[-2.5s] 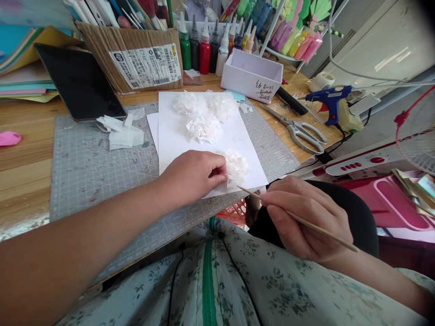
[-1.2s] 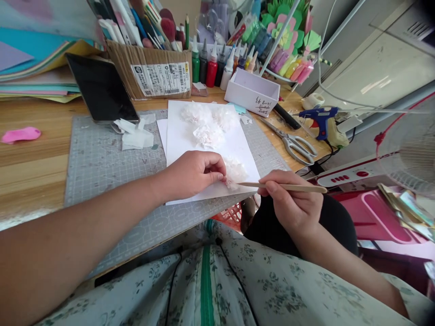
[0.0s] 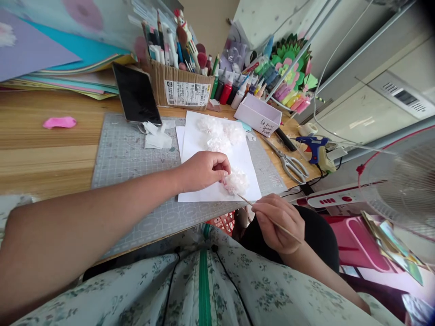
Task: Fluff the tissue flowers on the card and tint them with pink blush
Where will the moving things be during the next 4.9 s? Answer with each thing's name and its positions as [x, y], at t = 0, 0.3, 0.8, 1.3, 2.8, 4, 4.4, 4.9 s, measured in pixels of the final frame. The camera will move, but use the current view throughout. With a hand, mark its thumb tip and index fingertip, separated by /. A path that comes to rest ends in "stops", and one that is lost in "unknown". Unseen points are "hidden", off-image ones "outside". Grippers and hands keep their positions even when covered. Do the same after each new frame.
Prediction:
wooden sculpting stick: [269, 218] [260, 209] [260, 156] [163, 127] [269, 205] [252, 219] [254, 216] [278, 182]
small white tissue piece: [151, 128] [151, 128] [151, 128] [150, 132] [232, 194] [231, 191] [230, 188] [225, 184]
left hand: [224, 175]/[228, 177] [214, 192]/[224, 201] [218, 192]/[232, 193] [218, 191]/[226, 195] [227, 194]/[229, 197] [224, 186]/[225, 191] [216, 189]/[218, 196] [207, 162]/[199, 169]
right hand: [255, 213]/[248, 209] [250, 205]/[243, 201] [247, 153]/[237, 164] [165, 134]/[165, 138] [258, 203]/[250, 196] [244, 212]/[237, 204] [242, 212]/[236, 204] [273, 181]/[266, 191]

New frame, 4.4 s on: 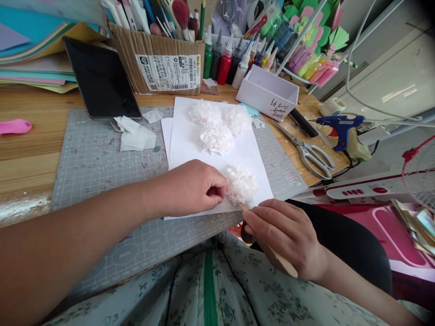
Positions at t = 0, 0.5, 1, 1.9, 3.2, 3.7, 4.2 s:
wooden sculpting stick: [266, 237] [297, 184] [297, 195] [269, 171] [268, 194] [290, 203] [325, 215]
small white tissue piece: [232, 197] [225, 191] [225, 191] [225, 191] [225, 191] [228, 200] [237, 198]
left hand: [214, 198]/[217, 207] [201, 163]/[192, 172] [200, 184]/[197, 185] [213, 201]/[213, 196] [214, 188]/[208, 190] [222, 195]/[227, 202] [230, 190]/[230, 194]
right hand: [249, 229]/[240, 220] [291, 184]/[280, 195] [274, 194]/[270, 194] [259, 175]/[254, 173] [266, 190]/[253, 199] [271, 203]/[262, 203] [286, 214]/[270, 211]

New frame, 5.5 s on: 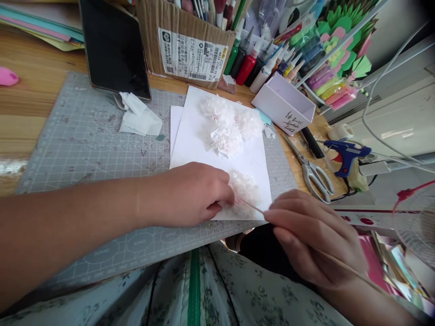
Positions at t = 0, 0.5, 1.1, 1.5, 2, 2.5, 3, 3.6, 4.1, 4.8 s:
wooden sculpting stick: [316, 250] [282, 236] [298, 246] [287, 238] [285, 239] [295, 243] [289, 235] [309, 231] [286, 232] [148, 85]
left hand: [219, 206]/[229, 211] [217, 210]/[224, 219] [223, 199]/[234, 203] [222, 197]/[234, 202] [223, 197]/[234, 202] [221, 197]/[234, 203] [222, 193]/[239, 199] [222, 197]/[241, 201] [223, 195]/[242, 198] [222, 204]/[240, 198]
right hand: [274, 229]/[264, 224] [256, 224]/[251, 220] [266, 229]/[257, 223] [261, 227]/[255, 227] [257, 224]/[251, 220] [265, 225]/[258, 223] [265, 221]/[255, 219] [278, 221]/[265, 215] [262, 227]/[253, 225] [152, 110]/[145, 103]

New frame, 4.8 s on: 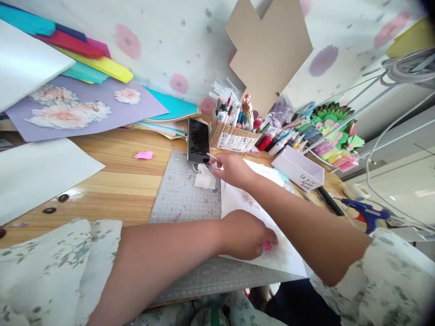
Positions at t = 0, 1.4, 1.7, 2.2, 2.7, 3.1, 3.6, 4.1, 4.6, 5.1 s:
wooden sculpting stick: [215, 158] [291, 209] [286, 210] [289, 217] [291, 224] [298, 229] [316, 255] [310, 267] [315, 255] [318, 251]
small white tissue piece: [205, 170] [277, 212] [268, 213] [281, 227] [276, 228] [283, 245] [277, 251] [275, 249] [263, 222] [262, 228]
left hand: [263, 247]/[275, 245] [271, 221]/[264, 216] [257, 212]/[253, 215] [273, 226]/[274, 218] [271, 225]/[265, 223] [269, 236]/[268, 239] [269, 241]/[267, 245] [262, 244]/[269, 250] [254, 212]/[255, 213] [255, 218]/[253, 221]
right hand: [214, 171]/[210, 166] [277, 219]/[281, 224] [272, 219]/[277, 225] [278, 227]/[278, 233] [273, 230]/[276, 229] [292, 235]/[289, 246] [301, 255]/[291, 253] [295, 263]/[287, 260] [301, 256]/[292, 255] [304, 254]/[297, 254]

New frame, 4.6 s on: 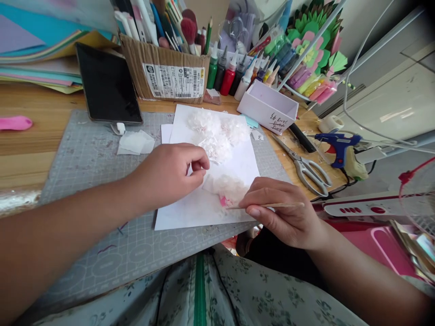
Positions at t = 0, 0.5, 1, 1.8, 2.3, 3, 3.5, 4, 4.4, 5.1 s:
wooden sculpting stick: [265, 206] [267, 201] [276, 193] [259, 211] [271, 202] [302, 177] [295, 160] [294, 159] [255, 185] [266, 198]
small white tissue piece: [212, 181] [214, 188] [227, 201] [226, 207] [229, 208] hidden hidden hidden hidden hidden
small white tissue piece: hidden hidden hidden hidden hidden hidden hidden [122, 142] [184, 181] [214, 186]
left hand: [201, 172]/[206, 173] [207, 178]/[206, 182] [218, 196]/[225, 194] [220, 195]/[222, 200] [217, 204]/[221, 208] [165, 163]/[170, 168] [107, 147]/[123, 146] [106, 141]/[115, 146] [163, 170]/[170, 176] [199, 184]/[204, 189]
right hand: [249, 211]/[239, 212] [252, 207]/[242, 211] [260, 198]/[246, 202] [240, 212]/[237, 216] [252, 206]/[244, 208] [278, 182]/[275, 202] [276, 165]/[270, 180] [278, 165]/[273, 182] [242, 192]/[234, 194] [253, 210]/[240, 211]

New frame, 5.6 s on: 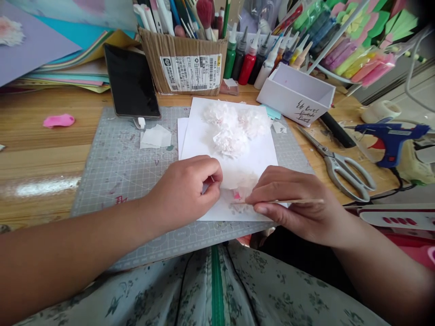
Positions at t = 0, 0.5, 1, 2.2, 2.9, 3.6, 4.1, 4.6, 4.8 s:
wooden sculpting stick: [280, 202] [287, 202] [287, 215] [277, 211] [286, 207] [279, 188] [285, 209] [288, 191] [289, 192]
small white tissue piece: [230, 182] [231, 189] [239, 195] [239, 196] [242, 198] [245, 200] [243, 202] hidden hidden
left hand: [212, 183]/[217, 189] [214, 187]/[221, 193] [220, 193]/[226, 198] [225, 196]/[234, 190] [222, 204]/[236, 207] [224, 207]/[238, 212] [222, 207]/[238, 211] [161, 137]/[172, 139] [132, 139]/[146, 131]
right hand: [258, 213]/[247, 213] [267, 211]/[252, 204] [265, 226]/[254, 220] [255, 212]/[252, 214] [265, 212]/[255, 212] [261, 191]/[253, 189] [260, 208]/[249, 204] [267, 196]/[259, 193] [270, 195]/[260, 193]

